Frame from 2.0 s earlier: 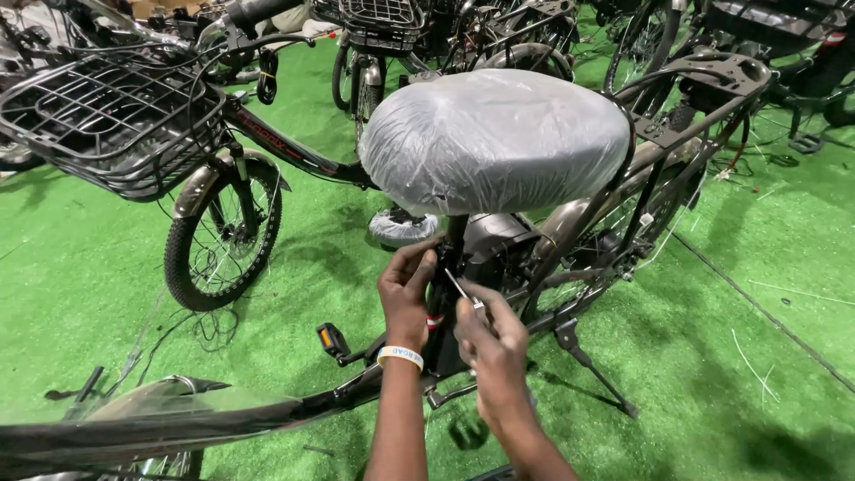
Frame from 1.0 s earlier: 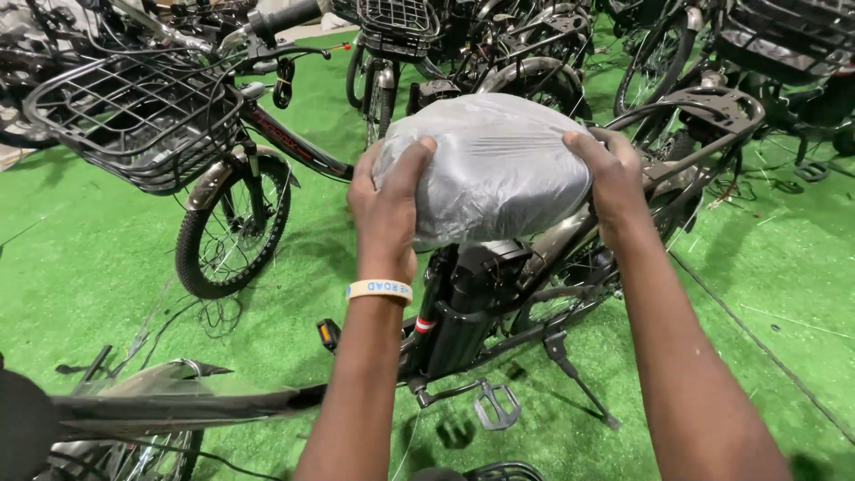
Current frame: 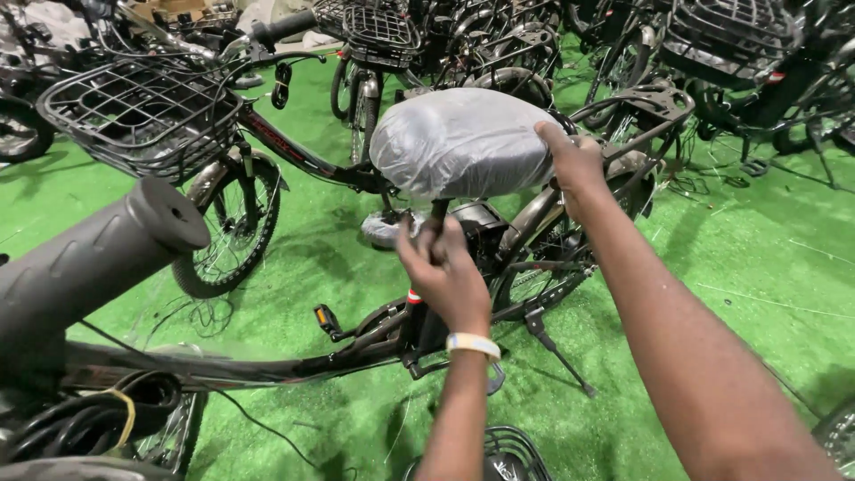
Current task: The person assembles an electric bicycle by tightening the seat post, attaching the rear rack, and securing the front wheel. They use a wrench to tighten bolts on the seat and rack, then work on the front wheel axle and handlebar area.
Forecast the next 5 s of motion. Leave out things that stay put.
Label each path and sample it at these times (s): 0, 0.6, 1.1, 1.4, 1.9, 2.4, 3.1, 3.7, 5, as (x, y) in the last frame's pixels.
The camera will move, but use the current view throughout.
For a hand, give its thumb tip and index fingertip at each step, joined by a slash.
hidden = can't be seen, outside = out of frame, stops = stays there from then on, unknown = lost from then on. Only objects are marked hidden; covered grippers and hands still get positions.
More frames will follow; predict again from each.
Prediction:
silver folding hex key tool: (576, 142) (586, 116) outside (423, 18) (405, 27) (404, 27) (402, 29) (404, 35) (536, 67)
plastic-wrapped bicycle saddle: (468, 143) (466, 140) (456, 60) (474, 92) (473, 72) (470, 65) (468, 61) (468, 72) (460, 64)
left hand: (456, 215)/(408, 218) (543, 291)/(505, 277) (487, 31)/(426, 131) (461, 69)/(448, 160) (457, 17)/(459, 112) (459, 16)/(458, 104) (454, 23)/(457, 108) (437, 54)/(447, 140) (465, 50)/(399, 108)
right hand: (531, 124)/(559, 138) (537, 101)/(583, 112) outside (441, 22)/(407, 39) (443, 19)/(405, 63) (445, 20)/(408, 63) (436, 19)/(407, 65) (434, 27)/(408, 69) (516, 58)/(509, 85)

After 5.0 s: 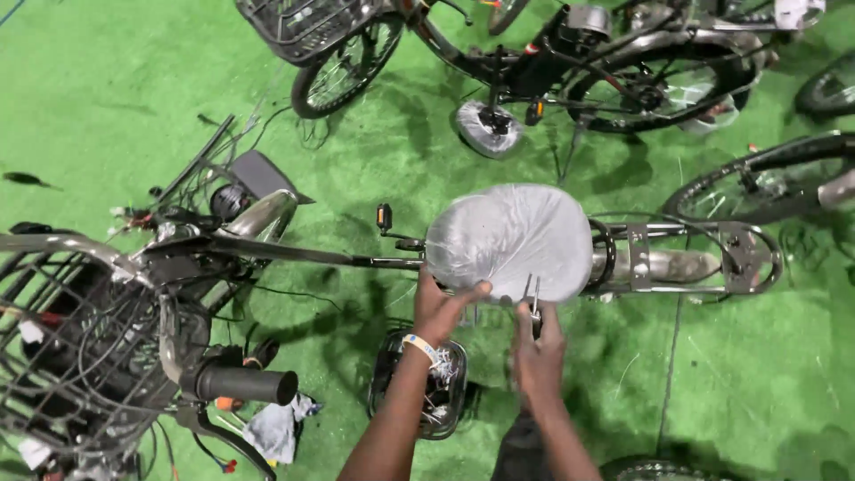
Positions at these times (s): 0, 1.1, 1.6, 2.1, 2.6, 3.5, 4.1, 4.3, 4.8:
silver folding hex key tool: (536, 313) (470, 362) (482, 352) (436, 308) (439, 293) (439, 298) (434, 310) (433, 308) (442, 286)
left hand: (488, 287)/(446, 248) (447, 274)/(461, 255) (447, 280)/(453, 265) (444, 273)/(450, 260) stops
right hand: (521, 307)/(521, 296) (472, 362)/(458, 365) (476, 360)/(476, 354) (434, 302)/(438, 311) (443, 300)/(446, 309) (446, 307)/(433, 296) (432, 315)/(435, 301) (430, 313)/(437, 298) (447, 307)/(444, 289)

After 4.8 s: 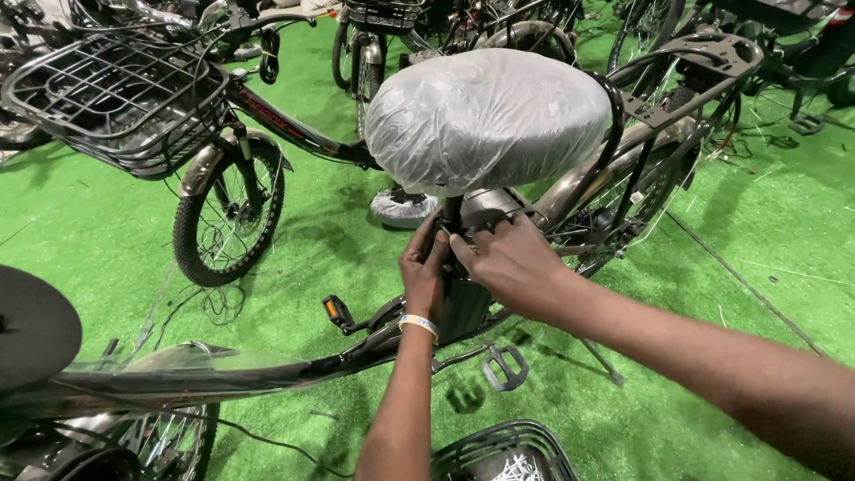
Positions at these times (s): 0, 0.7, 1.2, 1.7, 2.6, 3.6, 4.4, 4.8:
silver folding hex key tool: (453, 242) (462, 256) (463, 260) (471, 263) (456, 249) (452, 266) (461, 273) (457, 257)
left hand: (442, 232)/(435, 212) (442, 229)/(438, 210) (443, 233)/(438, 218) (446, 231)/(440, 211) (442, 240)/(438, 214) (423, 239)/(426, 221) (440, 240)/(435, 216) (442, 241)/(436, 217)
right hand: (479, 267)/(458, 247) (465, 251)/(456, 235) (476, 252)/(459, 262) (477, 267)/(466, 245) (471, 277)/(458, 253) (468, 264)/(449, 254) (466, 283)/(453, 257) (479, 275)/(454, 254)

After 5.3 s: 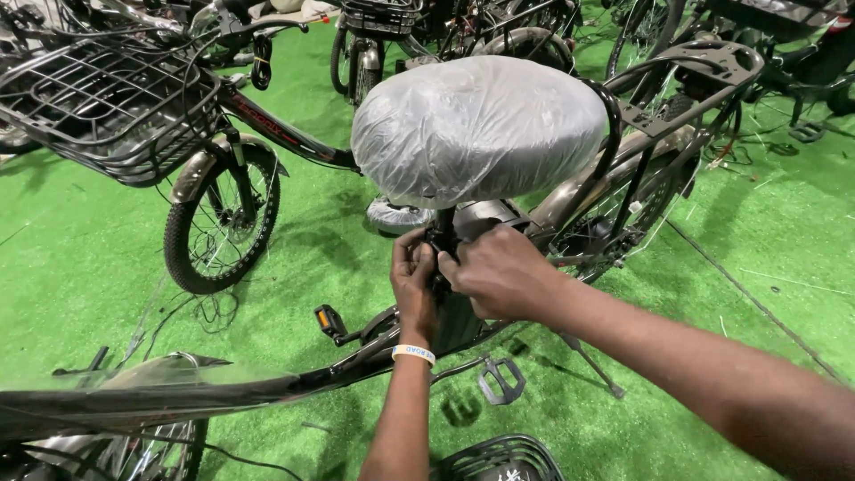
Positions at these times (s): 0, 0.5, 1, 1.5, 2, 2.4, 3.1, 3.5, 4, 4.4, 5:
silver folding hex key tool: (445, 259) (460, 272) (456, 271) (454, 268) (453, 272) (450, 278) (448, 262) (450, 274) (449, 276) (460, 269) (473, 265)
right hand: (486, 284)/(457, 269) (449, 288)/(446, 265) (444, 274)/(442, 251) (447, 265)/(444, 248) (445, 271)/(441, 251) (440, 289)/(435, 262) (452, 260)/(445, 250) (461, 266)/(446, 269) (447, 288)/(437, 263) (449, 273)/(453, 270) (457, 263)/(463, 264)

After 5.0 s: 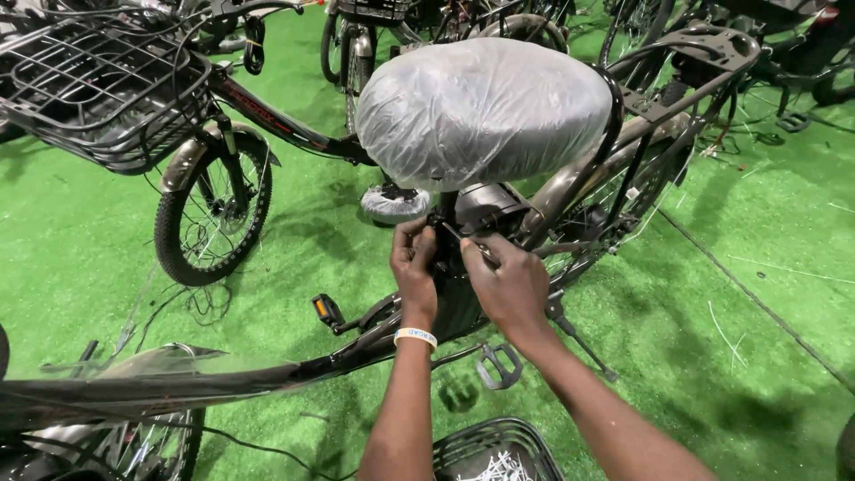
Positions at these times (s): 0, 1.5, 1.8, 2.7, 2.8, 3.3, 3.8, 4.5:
silver folding hex key tool: (478, 247) (449, 252) (461, 253) (457, 254) (466, 263) (462, 261) (449, 257) (464, 248)
right hand: (462, 245)/(467, 246) (489, 270)/(472, 259) (452, 273)/(448, 246) (460, 254)/(450, 239) (462, 263)/(451, 236) (465, 278)/(450, 253) (458, 273)/(462, 252) (458, 269)/(452, 245)

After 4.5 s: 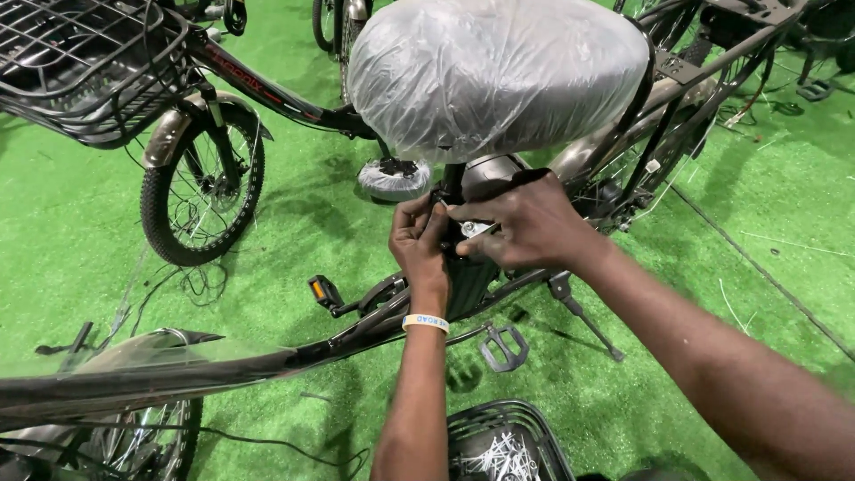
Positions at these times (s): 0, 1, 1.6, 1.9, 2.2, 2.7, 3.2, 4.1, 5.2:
silver folding hex key tool: (473, 230) (582, 154) (660, 61) (657, 64) (654, 68) (676, 243) (715, 365) (654, 358) (793, 289)
plastic-wrapped bicycle saddle: (497, 75) (497, 72) (496, 74) (492, 74) (494, 76) (471, 77) stops
left hand: (439, 204)/(429, 200) (421, 19)/(350, 84) (460, 26)/(373, 34) (448, 22)/(369, 32) (469, 19)/(381, 31) (506, 177)/(436, 150) (713, 355)/(705, 343) (649, 392)/(658, 392) (732, 267)/(724, 251)
right hand: (466, 252)/(459, 226) (573, 193)/(602, 161) (584, 32)/(611, 67) (606, 42)/(621, 86) (615, 48)/(633, 95) (718, 280)/(706, 248) outside/(794, 399) (701, 399)/(706, 386) (742, 228)/(737, 230)

